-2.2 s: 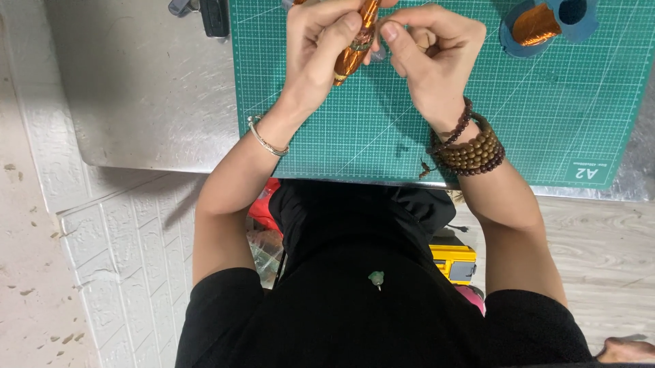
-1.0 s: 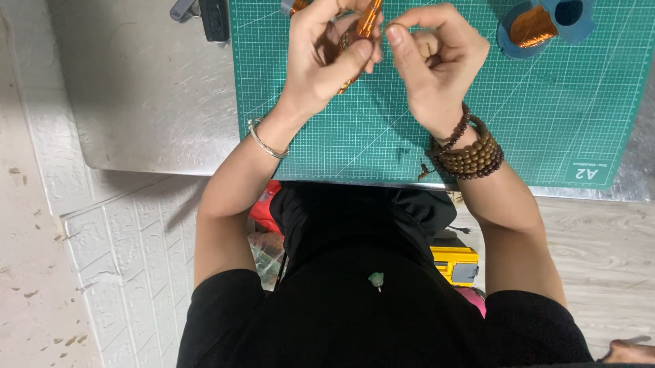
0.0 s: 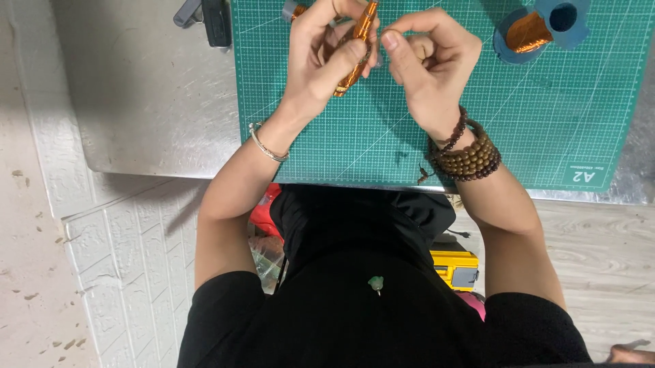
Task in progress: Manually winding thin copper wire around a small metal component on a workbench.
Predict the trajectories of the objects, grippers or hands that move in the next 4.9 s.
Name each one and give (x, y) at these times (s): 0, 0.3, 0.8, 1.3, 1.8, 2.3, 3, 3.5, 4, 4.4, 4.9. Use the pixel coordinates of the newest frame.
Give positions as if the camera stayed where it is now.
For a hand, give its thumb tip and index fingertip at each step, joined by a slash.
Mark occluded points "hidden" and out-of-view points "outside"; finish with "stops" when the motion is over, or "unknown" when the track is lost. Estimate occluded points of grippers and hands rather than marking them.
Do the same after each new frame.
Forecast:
copper wire-wrapped tapered component: (357, 49) (354, 37) (356, 41) (360, 41) (359, 40) (359, 38) (360, 52) (363, 53) (352, 36) (357, 51) (362, 60)
left hand: (366, 38)/(371, 29) (377, 38)/(371, 32) (379, 36)/(370, 22) (379, 42)/(371, 20) (377, 36)/(370, 17) (375, 35)/(370, 17) (386, 44)/(375, 38) (385, 47)/(378, 46) (374, 34)/(379, 31) (382, 29)/outside (381, 31)/(402, 4)
right hand: (391, 34)/(389, 36) (392, 27)/(392, 28) (381, 53)/(376, 44) (376, 56)/(369, 46) (374, 55)/(368, 45) (374, 53)/(369, 42) (383, 69)/(373, 56) (398, 61)/(383, 51) (387, 30)/(382, 23) (385, 35)/(378, 27) (380, 36)/(368, 32)

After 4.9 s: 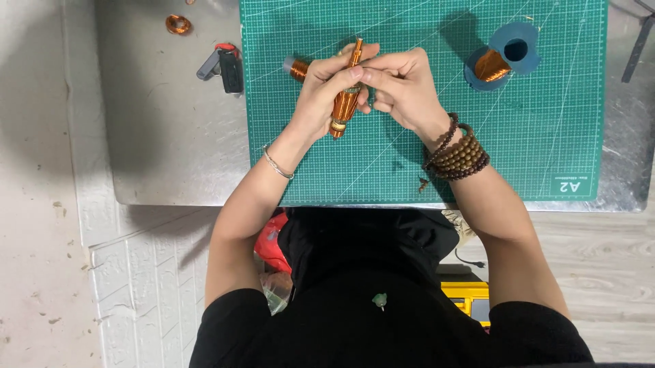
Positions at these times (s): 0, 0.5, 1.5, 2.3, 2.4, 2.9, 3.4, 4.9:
copper wire-wrapped tapered component: (349, 92) (352, 84) (346, 67) (346, 75) (346, 77) (348, 80) (346, 81) (346, 72)
left hand: (361, 68)/(377, 48) (366, 63)/(378, 37) (354, 67)/(363, 57) (356, 74)/(365, 64) (357, 78)/(362, 65) (356, 85)/(354, 64) (356, 82)/(351, 59) (355, 72)/(349, 51)
right hand: (361, 73)/(352, 70) (364, 65)/(354, 61) (370, 65)/(367, 66) (371, 69)/(369, 69) (371, 70)/(369, 70) (366, 90)/(361, 83) (368, 89)/(361, 79) (362, 87)/(356, 72)

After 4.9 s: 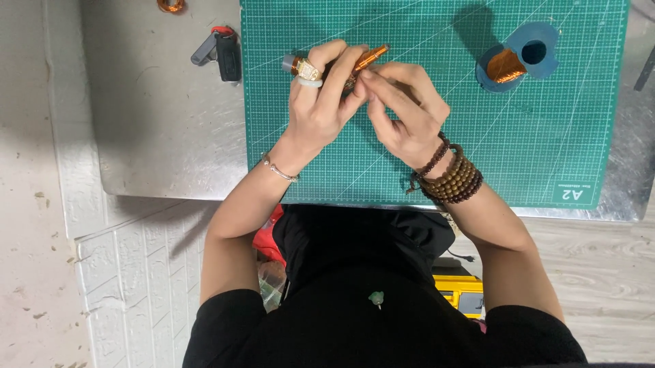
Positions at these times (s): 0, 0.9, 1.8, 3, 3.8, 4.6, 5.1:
copper wire-wrapped tapered component: (355, 72) (357, 75) (360, 89) (356, 81) (362, 77) (352, 96) (349, 101)
left hand: (365, 72)/(360, 48) (369, 77)/(364, 54) (363, 83)/(385, 71) (368, 80)/(371, 58) (372, 86)/(365, 55) (356, 83)/(387, 69) (354, 82)/(387, 66)
right hand: (371, 88)/(366, 72) (376, 87)/(372, 76) (376, 85)/(378, 76) (380, 89)/(374, 79) (370, 93)/(366, 81) (385, 88)/(387, 80) (379, 93)/(375, 84)

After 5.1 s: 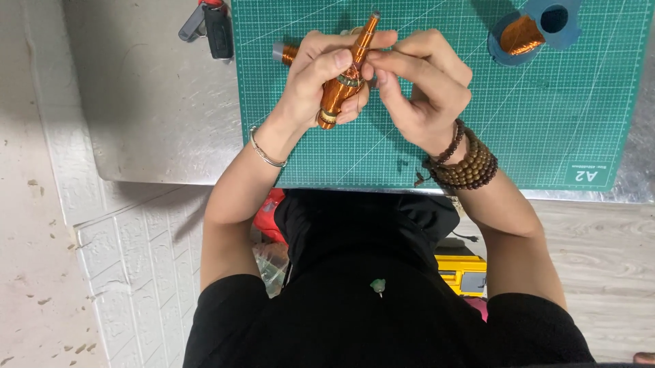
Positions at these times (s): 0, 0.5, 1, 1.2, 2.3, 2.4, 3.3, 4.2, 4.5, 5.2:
copper wire-wrapped tapered component: (347, 77) (351, 74) (357, 67) (358, 66) (347, 79) (347, 78) (353, 66) (352, 71) (352, 70) (357, 24)
left hand: (352, 55)/(389, 37) (356, 53)/(394, 38) (360, 57)/(388, 28) (364, 58)/(390, 28) (352, 52)/(395, 28) (354, 54)/(396, 30) (356, 43)/(386, 4) (367, 55)/(394, 6) (363, 52)/(392, 6) (370, 19)/(370, 3)
right hand: (380, 67)/(375, 57) (379, 66)/(373, 57) (380, 64)/(374, 56) (377, 69)/(372, 61) (381, 60)/(371, 55) (382, 60)/(372, 55) (373, 48)/(374, 51) (374, 56)/(356, 35) (373, 52)/(350, 60) (375, 18)/(358, 27)

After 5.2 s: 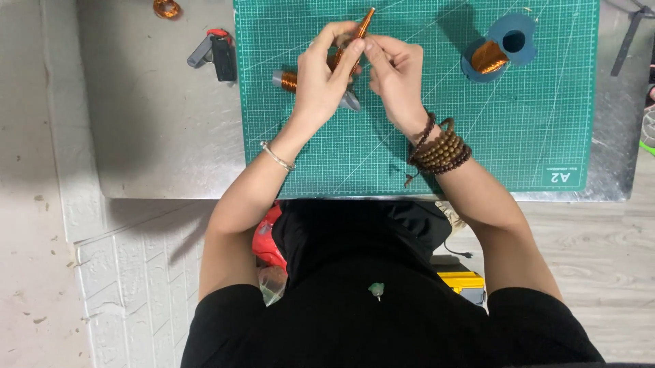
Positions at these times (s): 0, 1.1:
left hand: (361, 42)/(360, 30) (363, 57)/(362, 28)
right hand: (365, 41)/(351, 50) (376, 48)/(367, 48)

